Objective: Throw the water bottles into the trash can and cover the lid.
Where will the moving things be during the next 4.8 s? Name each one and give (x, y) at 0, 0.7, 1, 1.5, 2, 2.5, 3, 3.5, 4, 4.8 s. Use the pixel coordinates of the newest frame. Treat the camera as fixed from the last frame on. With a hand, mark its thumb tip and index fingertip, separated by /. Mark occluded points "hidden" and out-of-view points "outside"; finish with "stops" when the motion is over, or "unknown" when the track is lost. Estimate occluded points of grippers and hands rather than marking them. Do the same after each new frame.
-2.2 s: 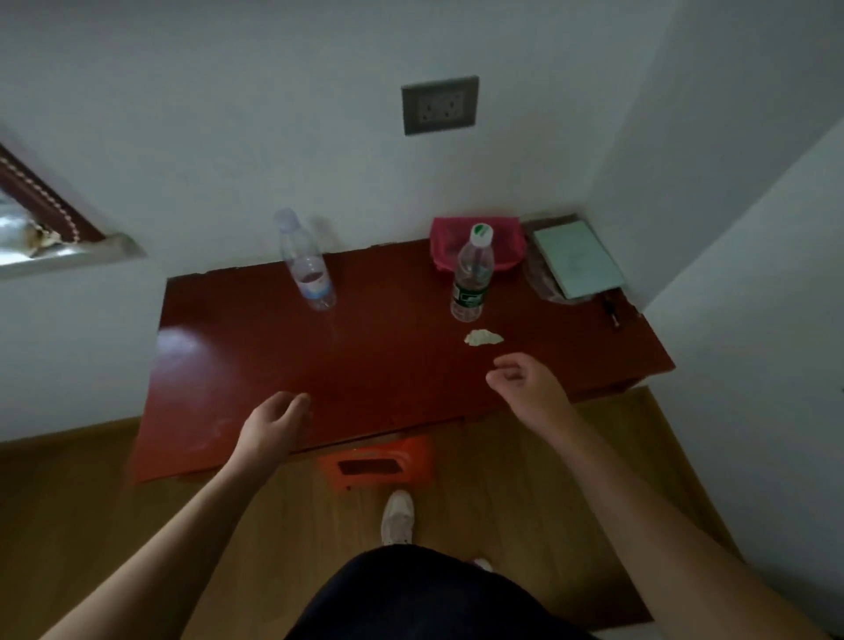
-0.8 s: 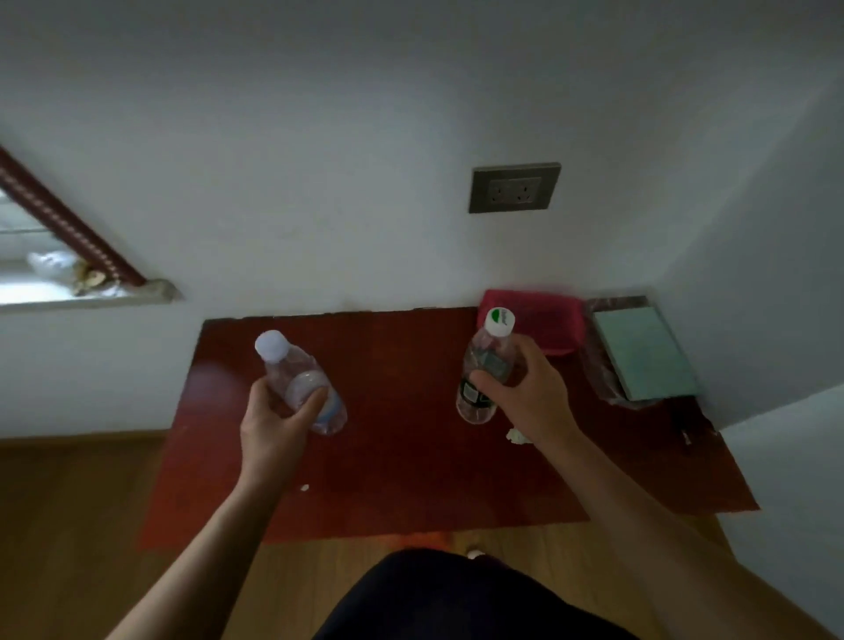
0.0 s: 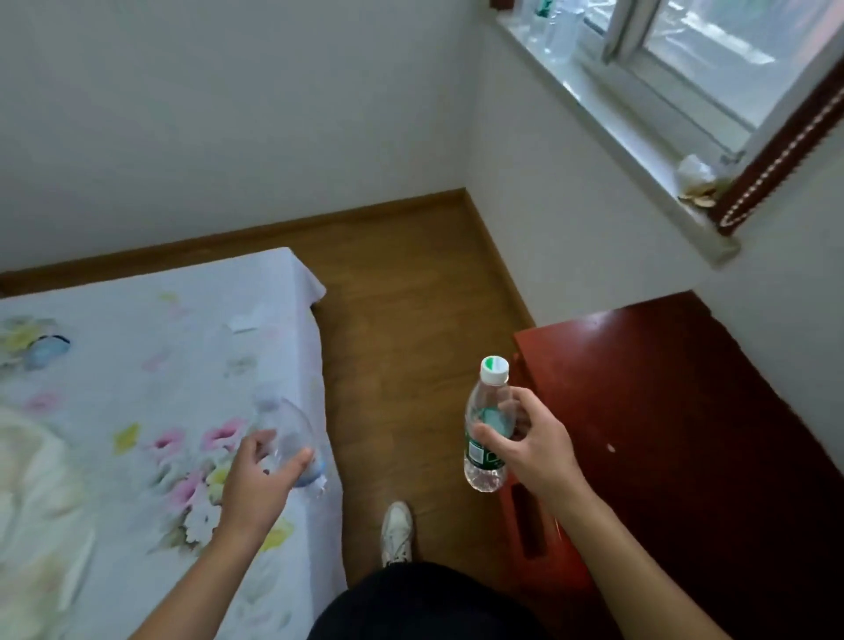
clear water bottle with pale blue label: (291, 446) (303, 330) (295, 293) (252, 258) (258, 151) (227, 138) (165, 153) (67, 134) (1, 170) outside
clear water bottle with green label: (489, 428) (475, 347) (456, 280) (374, 165) (391, 148) (322, 89) (214, 84) (170, 93) (14, 103) outside
left hand: (309, 452)/(281, 436) (315, 329)/(295, 319) (307, 290)/(287, 286) (266, 247)/(248, 265) (268, 145)/(253, 148) (237, 129)/(226, 141) (167, 134)/(160, 163) (73, 124)/(61, 134) (4, 157)/outside outside
right hand: (472, 430)/(491, 399) (461, 341)/(479, 325) (446, 272)/(460, 264) (361, 155)/(376, 160) (380, 143)/(393, 139) (311, 85)/(319, 87) (206, 81)/(205, 82) (163, 93)/(163, 93) (9, 102)/(1, 102) outside

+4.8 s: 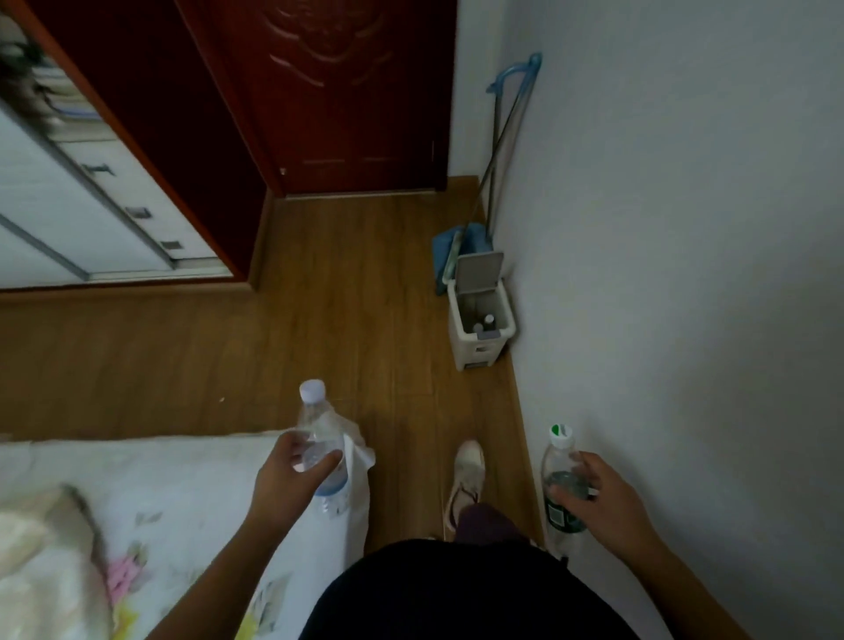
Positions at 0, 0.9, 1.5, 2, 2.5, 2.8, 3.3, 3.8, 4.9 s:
clear water bottle with pale blue label: (322, 449) (397, 222) (443, 259) (445, 305) (481, 287) (486, 285) (486, 285) (486, 285) (481, 292)
clear water bottle with green label: (563, 492) (497, 212) (484, 258) (478, 303) (495, 288) (492, 289) (485, 265) (473, 263) (473, 263)
left hand: (340, 455)/(313, 441) (406, 223)/(391, 221) (447, 262)/(441, 254) (446, 312)/(445, 299) (481, 294)/(481, 278) (466, 299)/(464, 294) (418, 304)/(414, 309) (427, 304)/(423, 308) (429, 307)/(426, 310)
right hand: (546, 492)/(562, 461) (491, 231)/(505, 227) (477, 274)/(496, 275) (473, 313)/(487, 317) (492, 300)/(507, 301) (488, 301)/(502, 303) (483, 279)/(498, 280) (477, 304)/(485, 303) (482, 282)/(489, 285)

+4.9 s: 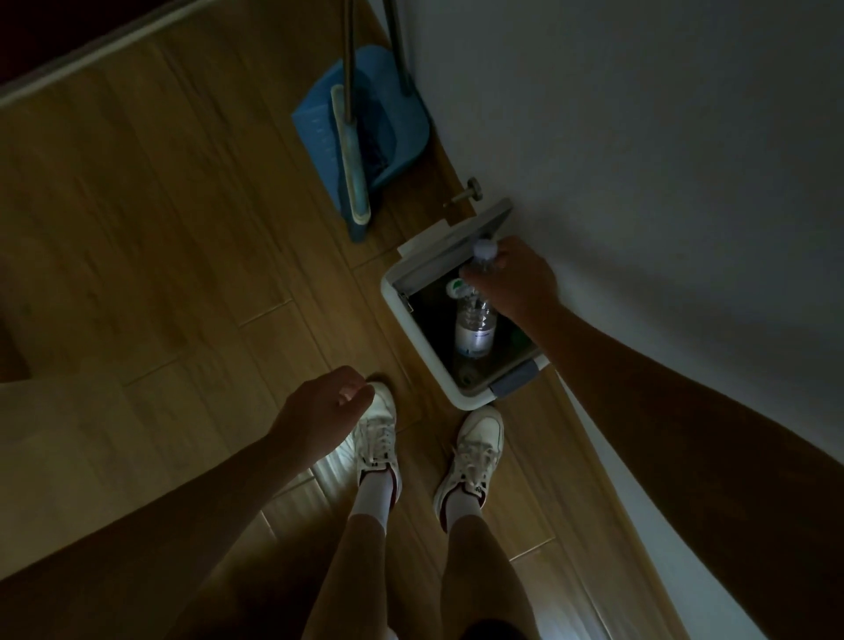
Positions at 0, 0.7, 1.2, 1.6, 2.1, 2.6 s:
clear water bottle with pale blue label: (477, 310) (466, 338) (454, 348) (455, 351) (455, 351) hidden
gray trash can lid: (451, 249) (451, 249) (451, 249) (451, 249) (450, 251) (471, 312)
left hand: (367, 388)/(365, 392) (367, 402)/(362, 406) (358, 401)/(353, 406) (359, 394)/(355, 399) (346, 382)/(339, 388) (328, 425)/(323, 432)
right hand: (464, 268)/(478, 260) (479, 338)/(489, 325) (474, 349)/(471, 343) (481, 340)/(483, 337) (493, 240)/(485, 211) (520, 370)/(521, 348)

